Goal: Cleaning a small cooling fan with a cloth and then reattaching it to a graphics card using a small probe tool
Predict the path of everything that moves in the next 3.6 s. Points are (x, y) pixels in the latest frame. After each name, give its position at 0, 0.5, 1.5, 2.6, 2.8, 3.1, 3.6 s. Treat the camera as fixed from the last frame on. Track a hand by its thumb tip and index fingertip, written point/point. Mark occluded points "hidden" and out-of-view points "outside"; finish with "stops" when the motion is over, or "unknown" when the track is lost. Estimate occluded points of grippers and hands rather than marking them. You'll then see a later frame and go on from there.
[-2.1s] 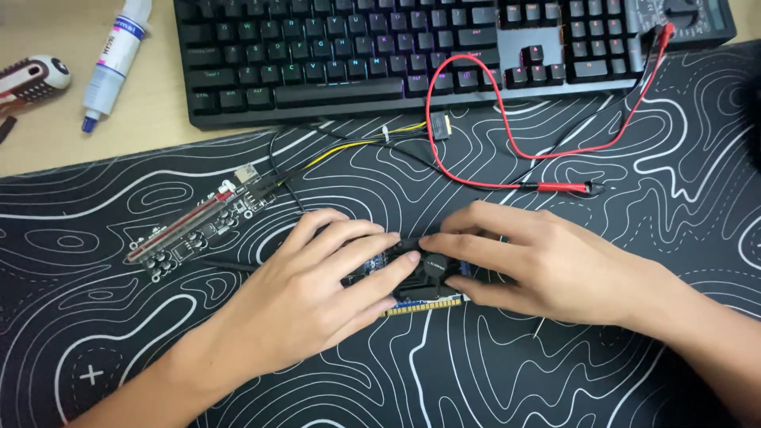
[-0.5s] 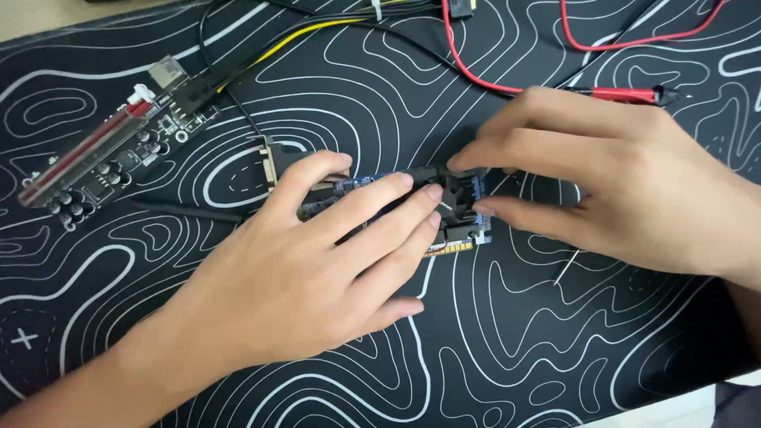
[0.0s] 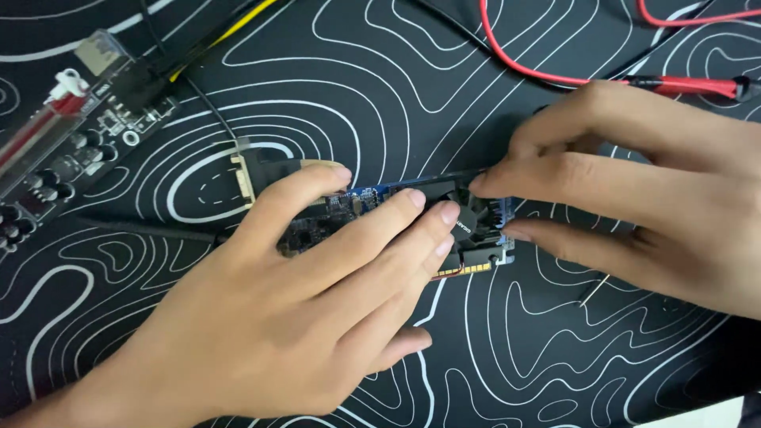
small black precision screwdriver: (601, 283) (601, 283) (621, 251) (576, 257) (567, 271) (552, 281) (560, 232)
left hand: (439, 325)/(435, 235) (446, 290)/(465, 244) (482, 283)/(495, 238) (455, 259)/(456, 226) (452, 251)/(452, 222) (448, 246)/(446, 222) (442, 238)/(438, 221)

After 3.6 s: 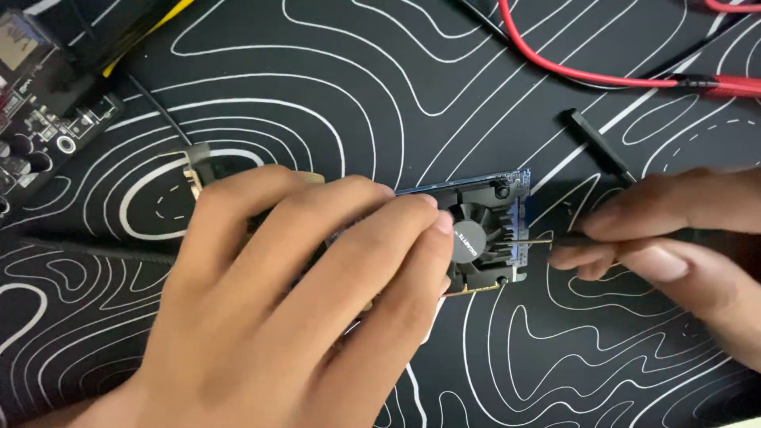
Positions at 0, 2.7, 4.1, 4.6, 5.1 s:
blue graphics card with black fan: (380, 244) (374, 244) hidden (361, 198) (418, 183)
small black precision screwdriver: (573, 241) (616, 214) hidden hidden (607, 289)
left hand: (432, 263)/(428, 238) (391, 233)/(400, 210) unknown
right hand: (635, 247)/(580, 236) (626, 220)/(612, 213) (700, 147)/(685, 147) (533, 304)/(505, 286) (553, 262)/(519, 197)

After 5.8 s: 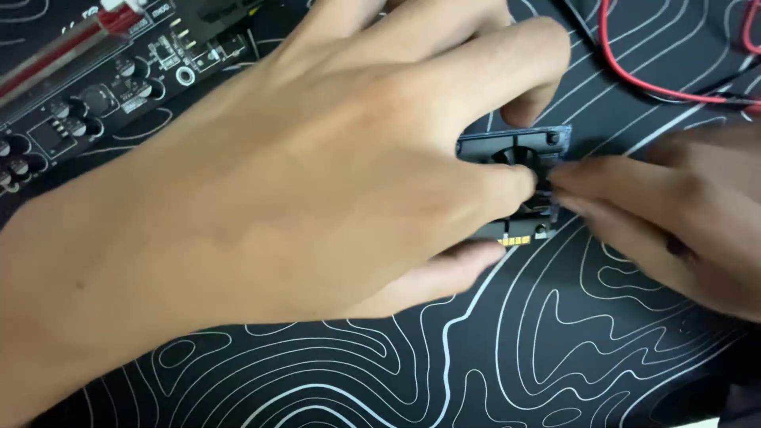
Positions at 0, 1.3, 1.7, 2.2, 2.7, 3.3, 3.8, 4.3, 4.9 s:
blue graphics card with black fan: (476, 184) (429, 192) stops
small black precision screwdriver: (660, 240) (759, 316) (750, 329) (727, 283) (707, 241) (718, 275) (732, 289) (690, 278) (679, 285)
left hand: (327, 294)/(328, 291) (564, 267)/(572, 261) (594, 244)/(623, 240) (519, 293)/(536, 295) (525, 304)/(536, 328) (501, 268)/(515, 290) (555, 264)/(566, 254) (560, 282)/(588, 271) (571, 293)/(579, 283)
right hand: (563, 219)/(541, 177) (591, 247)/(572, 184) (629, 258)/(624, 212) outside/(719, 187) (683, 250)/(688, 219) outside/(738, 270) outside/(725, 282) (751, 308)/(702, 271) (737, 312)/(697, 284)

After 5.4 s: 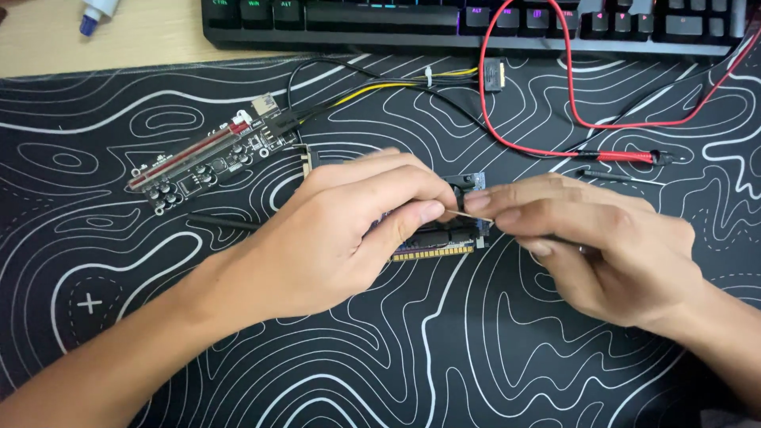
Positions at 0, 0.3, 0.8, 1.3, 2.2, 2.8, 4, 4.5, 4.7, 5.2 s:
small black precision screwdriver: (523, 229) (517, 212) (521, 220) (506, 229) (485, 237) (479, 238) hidden hidden hidden hidden
left hand: (433, 205)/(450, 212) (427, 206)/(452, 203) (401, 212)/(439, 218) (395, 216)/(438, 222) (398, 214)/(438, 219) (393, 207)/(445, 216) (425, 218)/(438, 245) (427, 221)/(437, 248) (443, 221)/(451, 248) (416, 224)/(421, 251)
right hand: (535, 232)/(499, 226) (527, 216)/(496, 212) (500, 224)/(477, 207) (488, 230)/(480, 217) (474, 234)/(462, 219) (466, 232)/(458, 221) (449, 224)/(499, 223) (464, 215)/(516, 231) (477, 197)/(525, 231) (491, 187)/(538, 236)

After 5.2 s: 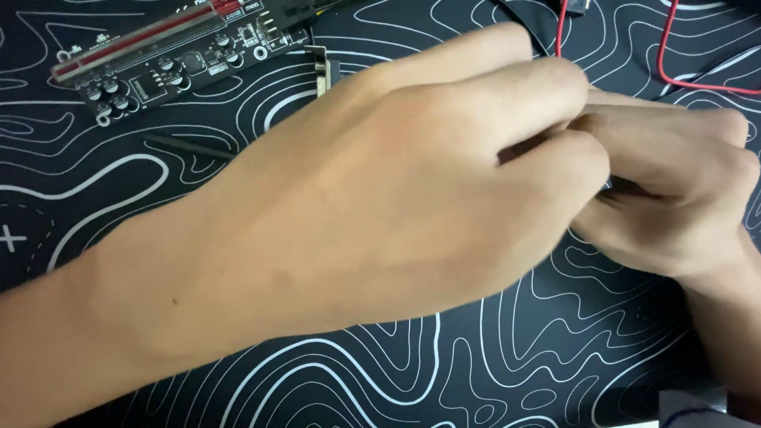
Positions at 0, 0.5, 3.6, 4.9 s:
small black precision screwdriver: hidden hidden (706, 79) (747, 180)
left hand: (464, 173)/(465, 208) (489, 128)/(489, 164) (504, 159)/(484, 206) (680, 147)/(664, 151)
right hand: (558, 134)/(612, 204) (547, 146)/(597, 197) (729, 85)/(711, 99) (713, 195)/(735, 163)

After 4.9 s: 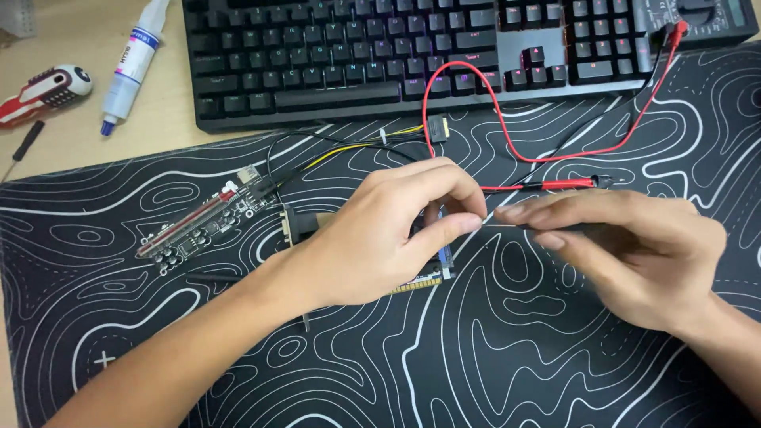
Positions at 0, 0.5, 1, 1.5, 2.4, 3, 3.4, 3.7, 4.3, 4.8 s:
blue graphics card with black fan: (386, 262) (386, 262) (386, 262) (386, 262) (378, 261) (376, 255) (377, 255) (384, 258) (398, 265) (355, 246)
small black precision screwdriver: (553, 227) (548, 231) (551, 236) (520, 229) (489, 263) (488, 281) hidden hidden hidden hidden
left hand: (475, 221)/(477, 223) (471, 221)/(473, 226) (470, 224)/(476, 228) (452, 227)/(451, 230) (397, 285)/(400, 259) (391, 274)/(398, 256) (389, 277)/(402, 257) (401, 304)/(405, 293) (400, 252)/(391, 277) (435, 225)/(419, 273)
right hand: (540, 241)/(540, 218) (548, 236)/(550, 223) (554, 238)/(548, 232) (511, 237)/(484, 214) (485, 270)/(460, 251) (479, 292)/(442, 258) unknown

